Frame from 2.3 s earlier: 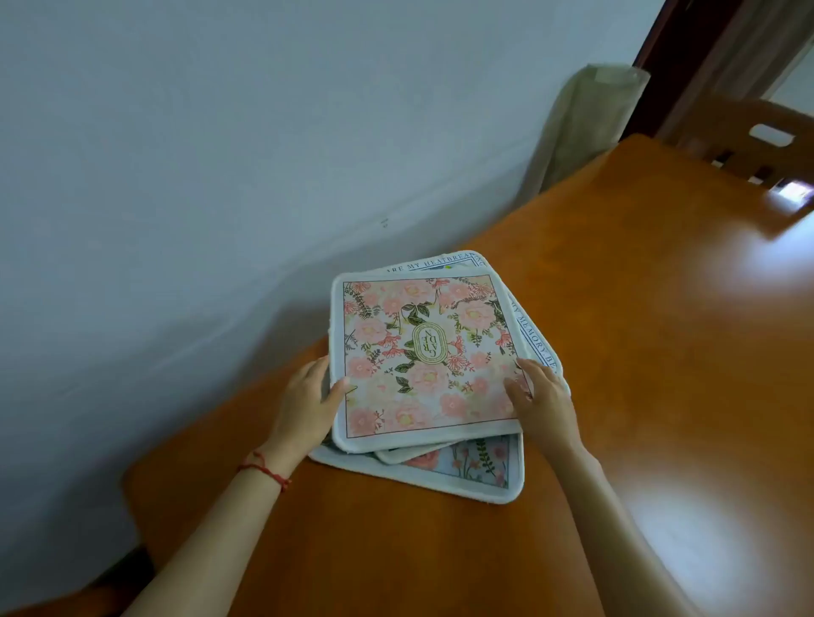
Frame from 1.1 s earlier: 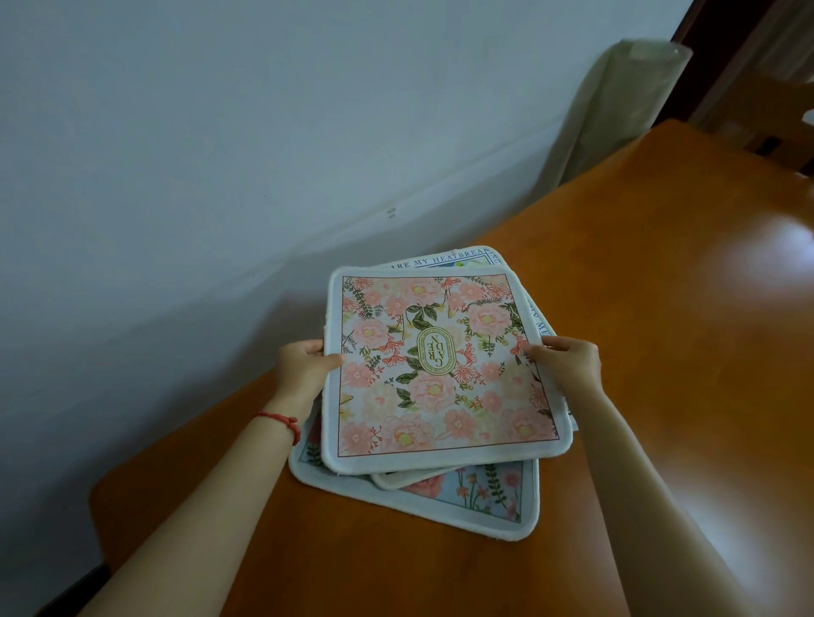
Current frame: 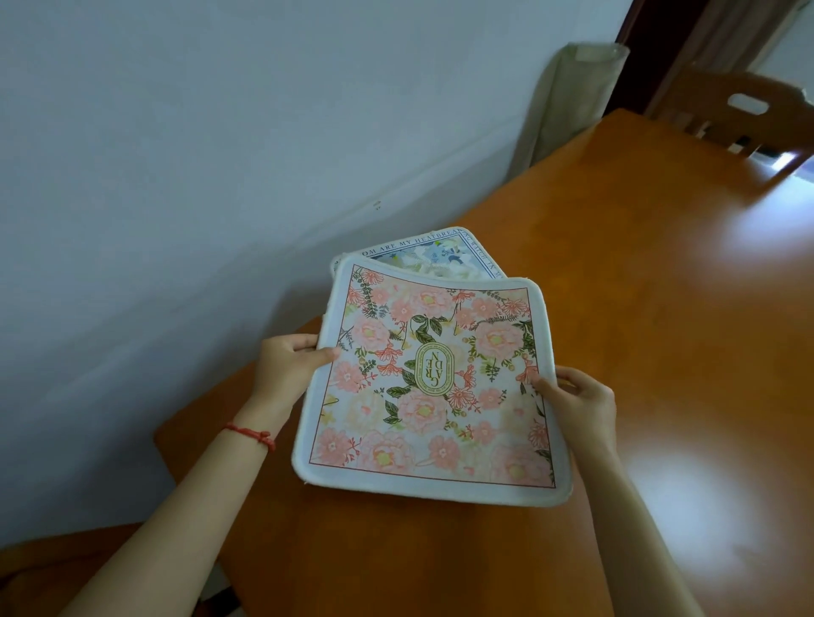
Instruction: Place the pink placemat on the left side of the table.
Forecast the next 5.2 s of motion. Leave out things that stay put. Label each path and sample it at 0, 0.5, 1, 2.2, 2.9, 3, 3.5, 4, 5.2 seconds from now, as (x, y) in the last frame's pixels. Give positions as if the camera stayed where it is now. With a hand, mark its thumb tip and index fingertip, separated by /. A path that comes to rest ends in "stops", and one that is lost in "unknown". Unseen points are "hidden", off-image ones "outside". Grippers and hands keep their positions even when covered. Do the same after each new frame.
pink floral placemat: (434, 369) (423, 478) outside outside hidden hidden hidden hidden hidden
left hand: (338, 351)/(337, 344) (316, 425)/(316, 406) (337, 523)/(340, 495) outside unknown
right hand: (534, 374)/(535, 368) (550, 517)/(559, 509) outside unknown

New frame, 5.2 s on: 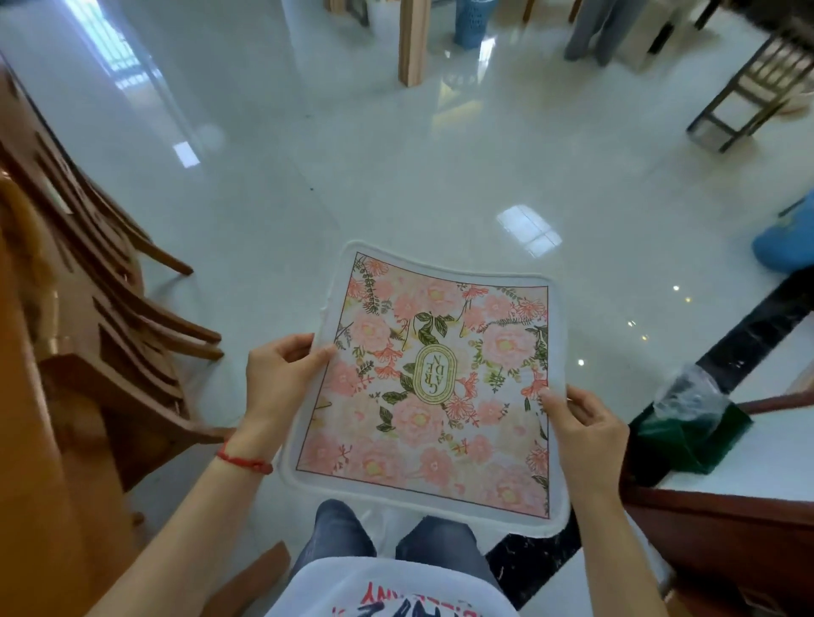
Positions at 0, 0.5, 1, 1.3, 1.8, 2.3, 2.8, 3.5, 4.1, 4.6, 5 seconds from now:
pink floral placemat: (435, 374) (363, 284) (239, 203) (187, 167) (76, 123) outside outside outside outside stops
left hand: (336, 346)/(330, 336) (259, 308)/(251, 302) (127, 231)/(112, 225) (76, 204)/(64, 201) outside outside outside outside outside outside outside
right hand: (540, 390)/(545, 385) (454, 251)/(453, 249) (334, 168)/(333, 165) (279, 127)/(277, 121) (148, 65)/(143, 63) outside outside outside outside outside outside

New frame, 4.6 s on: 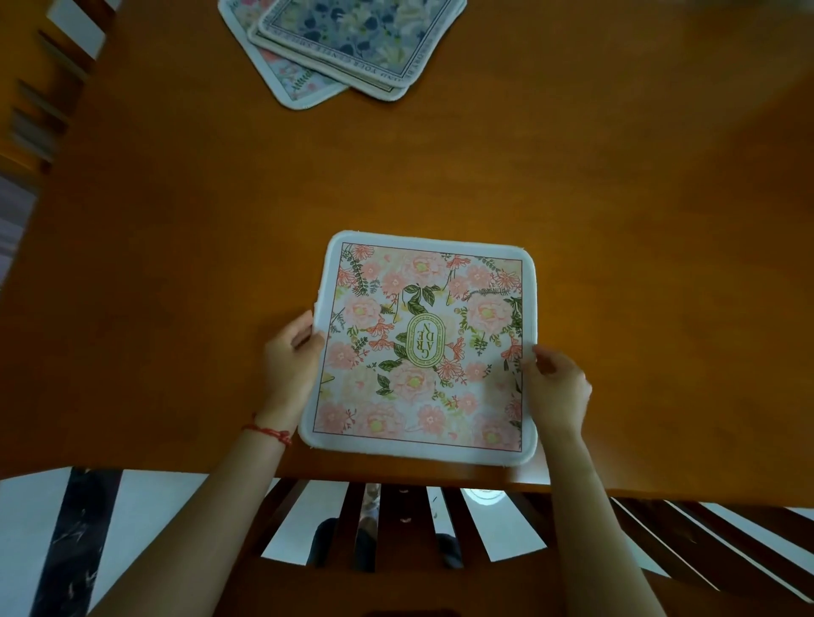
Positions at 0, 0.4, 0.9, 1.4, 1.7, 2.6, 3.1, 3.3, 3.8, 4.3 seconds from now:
left hand: (324, 330)/(316, 306) (343, 291)/(334, 265) (335, 271)/(331, 253) (321, 372)/(301, 343) (335, 366)/(310, 337) (326, 302)/(316, 279) (308, 405)/(296, 380) (314, 407)/(301, 380) (305, 350)/(284, 321) (315, 324)/(307, 296)
right hand: (528, 351)/(528, 343) (519, 393)/(526, 374) (538, 371)/(552, 355) (530, 283)/(535, 267) (531, 294)/(529, 280) (545, 343)/(557, 330) (528, 261)/(528, 242) (523, 258)/(518, 239) (547, 317)/(554, 292) (564, 341)/(565, 323)

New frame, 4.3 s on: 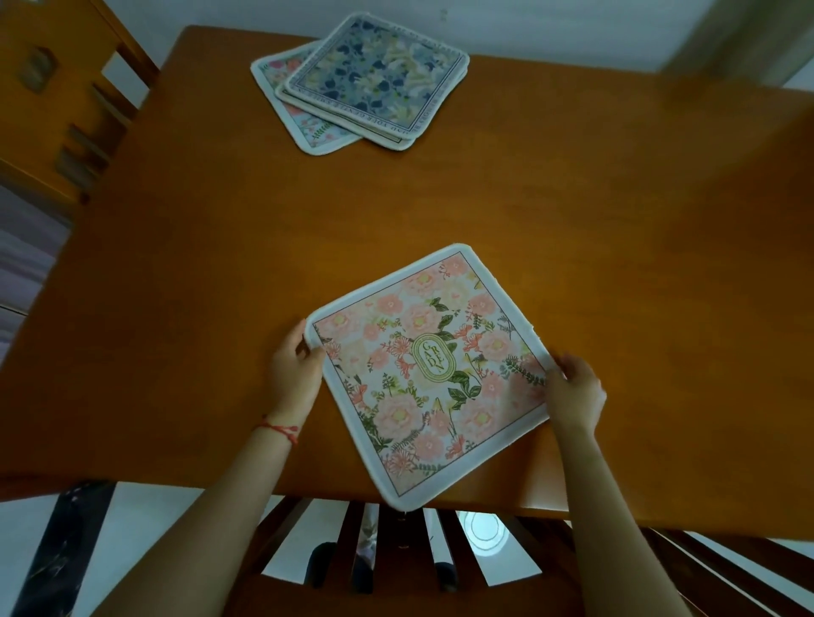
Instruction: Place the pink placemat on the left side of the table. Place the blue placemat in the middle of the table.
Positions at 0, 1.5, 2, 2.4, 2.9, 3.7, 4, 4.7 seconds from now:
pink floral placemat: (432, 357) (426, 339) (420, 339) (423, 344) (423, 340) (436, 316) stops
left hand: (323, 345)/(317, 319) (339, 356)/(325, 324) (331, 364)/(319, 332) (336, 372)/(321, 336) (337, 370)/(321, 333) (346, 371)/(330, 335) (313, 389)/(285, 350) (51, 561)/(22, 524)
right hand: (555, 367)/(556, 351) (523, 367)/(535, 354) (515, 365)/(524, 354) (517, 374)/(532, 358) (514, 375)/(534, 359) (476, 383)/(487, 355) (434, 382)/(442, 351) (204, 473)/(228, 419)

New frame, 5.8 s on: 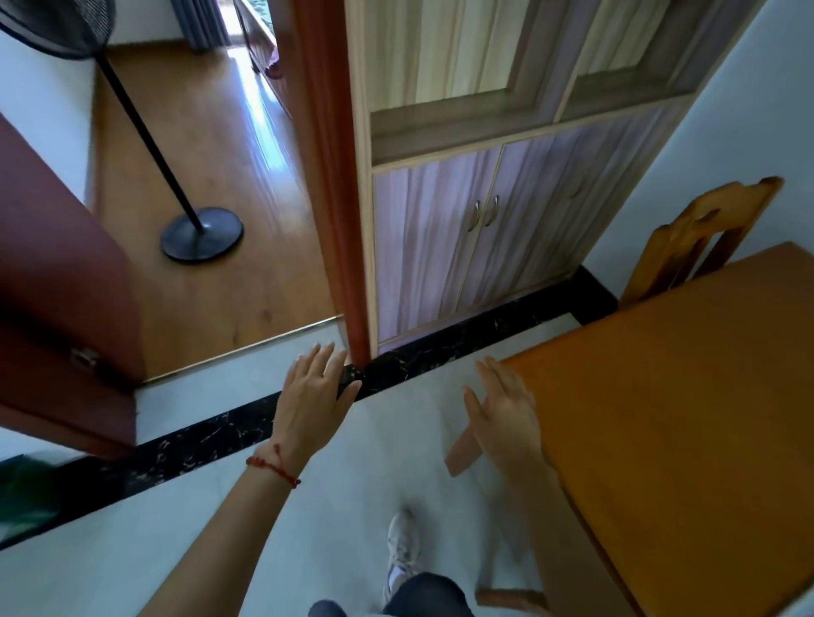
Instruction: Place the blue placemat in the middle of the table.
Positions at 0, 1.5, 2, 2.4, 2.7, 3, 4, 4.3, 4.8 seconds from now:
left hand: (355, 380)/(337, 365) (520, 193)/(509, 202) (597, 180)/(580, 190) (659, 173)/(643, 183) (694, 170)/(680, 181) (747, 169)/(734, 179) outside outside outside
right hand: (468, 385)/(476, 369) (568, 238)/(582, 248) (656, 220)/(672, 229) (708, 214)/(726, 227) (731, 211)/(749, 225) (773, 213)/(790, 230) outside outside outside

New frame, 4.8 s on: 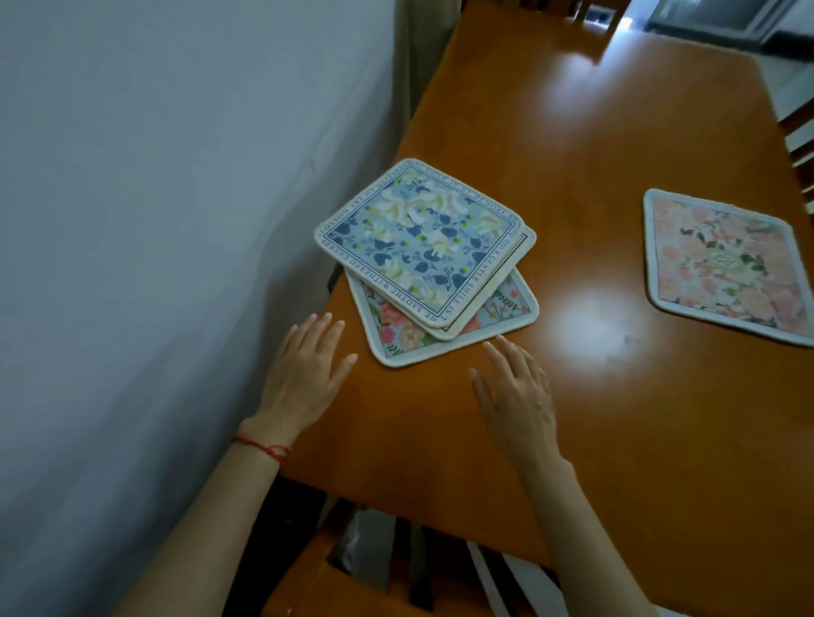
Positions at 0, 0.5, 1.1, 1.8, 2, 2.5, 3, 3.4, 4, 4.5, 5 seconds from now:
blue floral placemat with lettered border: (420, 235) (420, 235) (420, 235) (418, 238) (416, 239) (416, 266) (415, 294) (415, 296) (414, 298) (418, 310) (441, 342)
left hand: (354, 350)/(336, 319) (335, 278)/(327, 254) (335, 236)/(326, 221) (325, 231)/(323, 218) (323, 238)/(319, 225) (319, 287)/(314, 273) (313, 321)/(308, 305) (327, 302)/(327, 287) (344, 271)/(339, 258) (349, 274)/(346, 261) (363, 296)/(365, 280)
right hand: (473, 369)/(486, 348) (436, 326)/(456, 304) (452, 305)/(471, 295) (462, 298)/(478, 293) (462, 302)/(475, 295) (472, 333)/(485, 325) (475, 367)/(488, 357) (484, 353)/(493, 345) (489, 322)/(496, 316) (498, 336)/(503, 332) (535, 391)/(543, 383)

